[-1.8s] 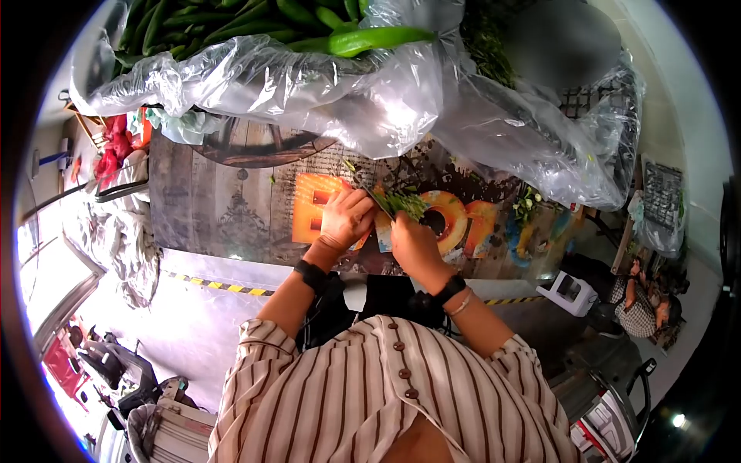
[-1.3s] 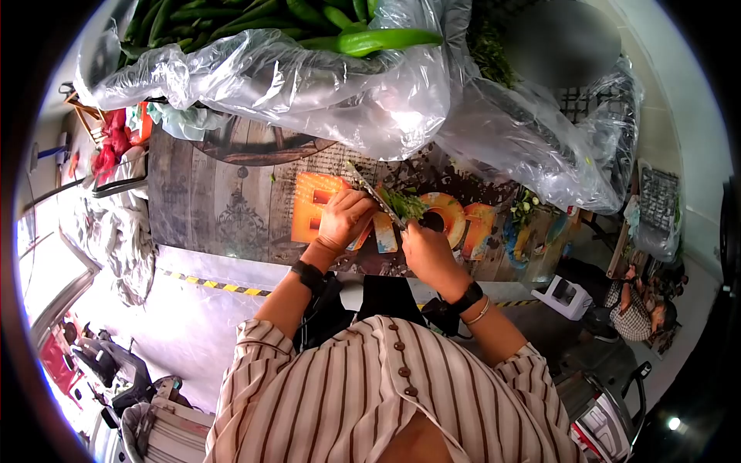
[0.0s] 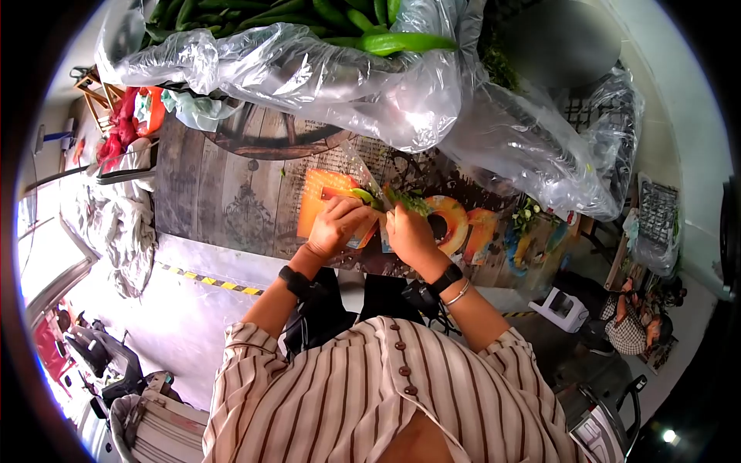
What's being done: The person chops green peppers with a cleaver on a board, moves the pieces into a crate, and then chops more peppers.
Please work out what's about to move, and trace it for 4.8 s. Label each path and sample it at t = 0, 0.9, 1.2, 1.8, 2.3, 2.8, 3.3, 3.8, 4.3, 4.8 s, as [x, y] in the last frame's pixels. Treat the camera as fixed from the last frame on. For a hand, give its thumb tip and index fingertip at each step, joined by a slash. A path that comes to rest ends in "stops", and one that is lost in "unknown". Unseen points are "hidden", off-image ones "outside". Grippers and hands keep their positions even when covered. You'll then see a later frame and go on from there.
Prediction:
steel cleaver: [369, 181] [378, 200] [368, 191] [371, 196] [357, 167] [358, 179] [417, 193] [446, 229] [415, 223] [462, 252]
sliced green pepper bunch: [391, 201] [401, 204] [399, 201] [400, 205] [400, 203] [399, 202] [381, 197] [406, 206] [413, 212] [462, 238]
left hand: [363, 222]/[369, 212] [365, 207]/[368, 200] [365, 208]/[367, 200] [362, 208]/[364, 201] [362, 206]/[361, 203] [363, 207]/[361, 206] [361, 209]/[367, 196] [386, 219]/[395, 174] [396, 222]/[404, 188] [444, 241]/[458, 210]
right hand: [387, 215]/[394, 215] [399, 231]/[405, 230] [384, 218]/[391, 218] [391, 226]/[399, 227] [379, 203]/[388, 204] [379, 219]/[388, 220] [424, 231]/[428, 237] [444, 256]/[439, 265] [418, 247]/[416, 263] [460, 277]/[460, 294]

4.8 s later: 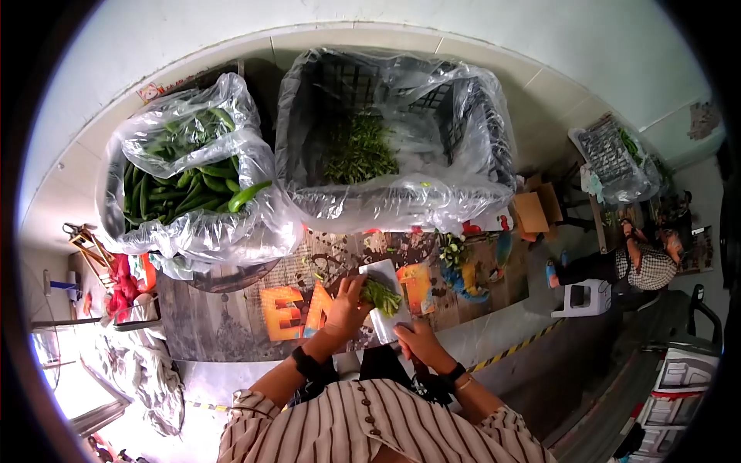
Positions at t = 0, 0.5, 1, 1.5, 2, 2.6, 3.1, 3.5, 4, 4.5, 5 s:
steel cleaver: [388, 307] [444, 151] [488, 185] [468, 219] [464, 222] [459, 232] [460, 249] [449, 251] [465, 265] [444, 268] [442, 270]
sliced green pepper bunch: [381, 296] [428, 133] hidden hidden hidden hidden hidden hidden hidden hidden hidden
small handful of green peppers: hidden hidden hidden [206, 193] [165, 188] [298, 293] [321, 273] stops
left hand: [369, 304]/[365, 277] [410, 147]/[404, 104] [178, 188]/[179, 174] [209, 182]/[201, 175] [170, 203]/[170, 191] [289, 299]/[291, 292] [281, 289]/[278, 267] [145, 200]/[130, 191] [154, 184]/[141, 180] [147, 185]/[137, 181] [155, 127]/[158, 133]
right hand: [395, 327]/[404, 341] [455, 184]/[462, 199] [491, 221]/[486, 226] [467, 261]/[468, 266] [463, 264]/[464, 266] [458, 274]/[457, 278] [454, 288]/[455, 290] [445, 291]/[445, 298] [458, 301]/[451, 315] [438, 304]/[433, 304] [439, 306]/[433, 308]

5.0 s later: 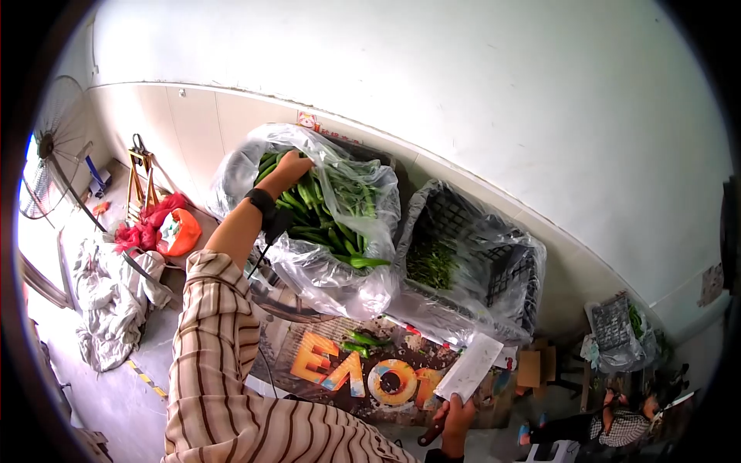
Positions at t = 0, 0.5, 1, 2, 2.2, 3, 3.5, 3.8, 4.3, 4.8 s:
steel cleaver: [468, 370] [479, 391] [487, 404] [463, 393] [461, 394] [439, 412] [441, 411] [440, 416] [449, 403] [446, 396]
clear plastic bag of whole peppers: [315, 214] [322, 204] [323, 206] [326, 216] [326, 216] [316, 197] [315, 204] stops
few long green peppers: [299, 162] [383, 167] [381, 192] [374, 341] [357, 339] stops
left hand: [318, 159]/[313, 164] [391, 139]/[387, 141] [407, 177]/[394, 170] [373, 354]/[382, 333] [385, 337]/[400, 314] [395, 148]/[398, 147] [397, 183]/[393, 175] [395, 203]/[393, 199] [367, 155]/[370, 140] [385, 152]/[379, 148]
right hand: [455, 395]/[450, 396] [463, 415]/[459, 415] [469, 425]/[463, 427] [458, 418]/[457, 429] [458, 420]/[456, 430] [425, 431]/[418, 438] [430, 431]/[424, 439] [426, 435]/[420, 443] [437, 425]/[432, 429] [437, 416]/[431, 429]

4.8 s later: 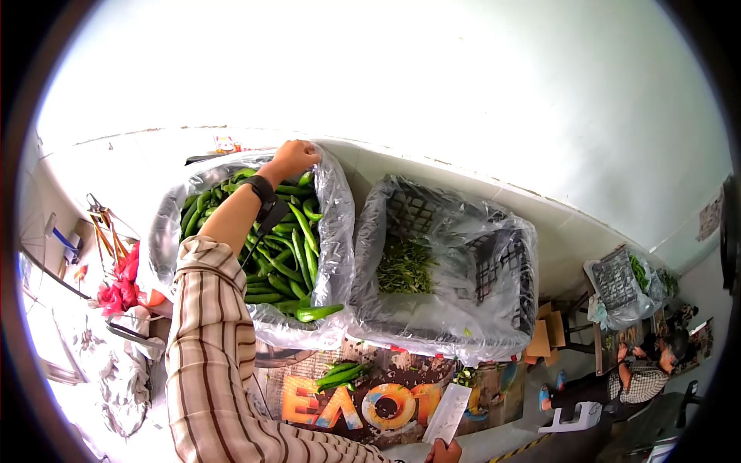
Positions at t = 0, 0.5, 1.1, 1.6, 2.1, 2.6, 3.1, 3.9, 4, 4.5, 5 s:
steel cleaver: [447, 414] [447, 413] [447, 411] [441, 406] [434, 405] [433, 409] [431, 407] [424, 402] stops
handful of green peppers: hidden hidden hidden hidden hidden [298, 264] [307, 214] [270, 178] [274, 176] [307, 150] [249, 190]
left hand: [317, 158]/[311, 153] [330, 187]/[326, 171] [331, 221]/[332, 219] [285, 246]/[295, 239] [294, 265]/[316, 253] [280, 279]/[287, 266] [293, 235]/[306, 219] [260, 190]/[268, 176] [262, 187]/[270, 174] [294, 157]/[298, 143] [242, 208]/[255, 183]
right hand: [440, 437]/[437, 450] [437, 439]/[433, 448] [437, 436]/[435, 443] [436, 429]/[434, 439] [429, 429]/[428, 437] [428, 431]/[426, 439] [426, 429]/[428, 439] [422, 423]/[422, 437] [423, 424]/[423, 437] [422, 421]/[421, 432] [420, 425]/[418, 431]

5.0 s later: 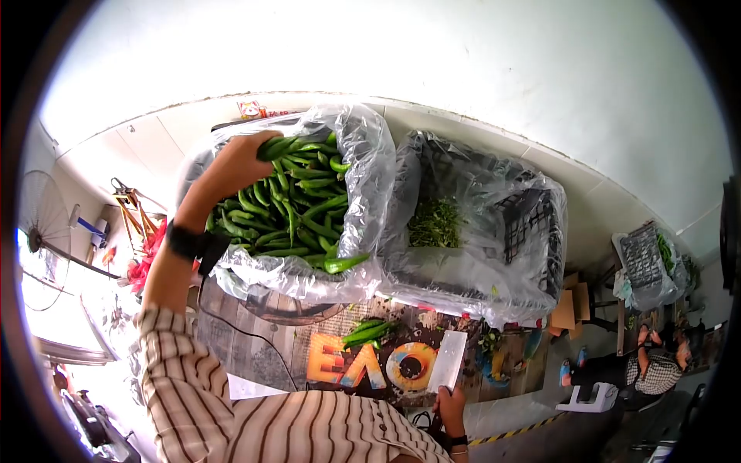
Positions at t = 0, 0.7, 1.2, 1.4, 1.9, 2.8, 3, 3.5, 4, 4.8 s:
steel cleaver: [447, 362] [451, 369] [454, 374] [461, 378] [461, 374] [458, 369] [457, 367] [455, 366] [458, 370] [460, 373]
handful of green peppers: [276, 148] [352, 308] [342, 320] stops
curved green pepper: hidden hidden hidden hidden hidden hidden [319, 202] [296, 155] [323, 209] hidden
left hand: [268, 163]/[281, 139] [353, 347]/[361, 318] [387, 169]/[377, 125] [371, 183]/[365, 158] [370, 198]/[369, 181] [315, 206]/[318, 200] [320, 216]/[313, 208] [302, 175]/[293, 165] [304, 209]/[313, 197] [368, 224]/[362, 210]
right hand: [441, 387]/[439, 394] [446, 392]/[446, 399] [447, 397]/[444, 404] [451, 401]/[448, 407] [451, 394]/[449, 403] [450, 391]/[449, 399] [449, 391]/[447, 398] [448, 389]/[447, 395] [449, 392]/[447, 398] [450, 394]/[449, 403]

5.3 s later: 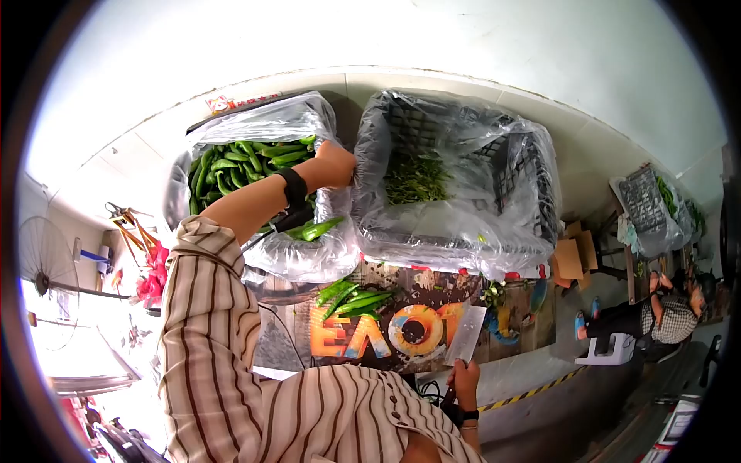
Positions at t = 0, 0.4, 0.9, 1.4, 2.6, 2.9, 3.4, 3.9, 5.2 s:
steel cleaver: [465, 336] [469, 340] [468, 339] [470, 339] [454, 329] [453, 329] [446, 329] [420, 337] [448, 343]
small handful of green peppers: [365, 303] [365, 303] [365, 303] [365, 303] [365, 303] [365, 303] [365, 303] [365, 303] [366, 278]
few long green peppers: [358, 302] [358, 302] [358, 302] [358, 302] [358, 302] [358, 302] [358, 302] [358, 302] [358, 274]
handful of green peppers: [337, 294] [337, 294] [337, 294] [337, 294] [337, 294] [337, 294] [337, 294] [337, 294] [350, 268]
large green pepper: hidden hidden [267, 199] [267, 199] [254, 199] [263, 192] [263, 212] [309, 318] [315, 275]
left hand: [345, 180]/[340, 173] [352, 164]/[351, 158] [364, 245]/[348, 231] [369, 234]/[372, 214] [281, 226]/[289, 214] [281, 222]/[285, 214] [240, 230]/[232, 217] [288, 332]/[290, 319] [341, 292]/[350, 267]
right hand: [457, 358]/[457, 366] [461, 363]/[460, 372] [461, 360]/[461, 370] [463, 363]/[463, 372] [451, 353]/[452, 362] [450, 354]/[450, 363] [446, 354]/[448, 363] [437, 359]/[444, 364] [455, 366]/[458, 376]

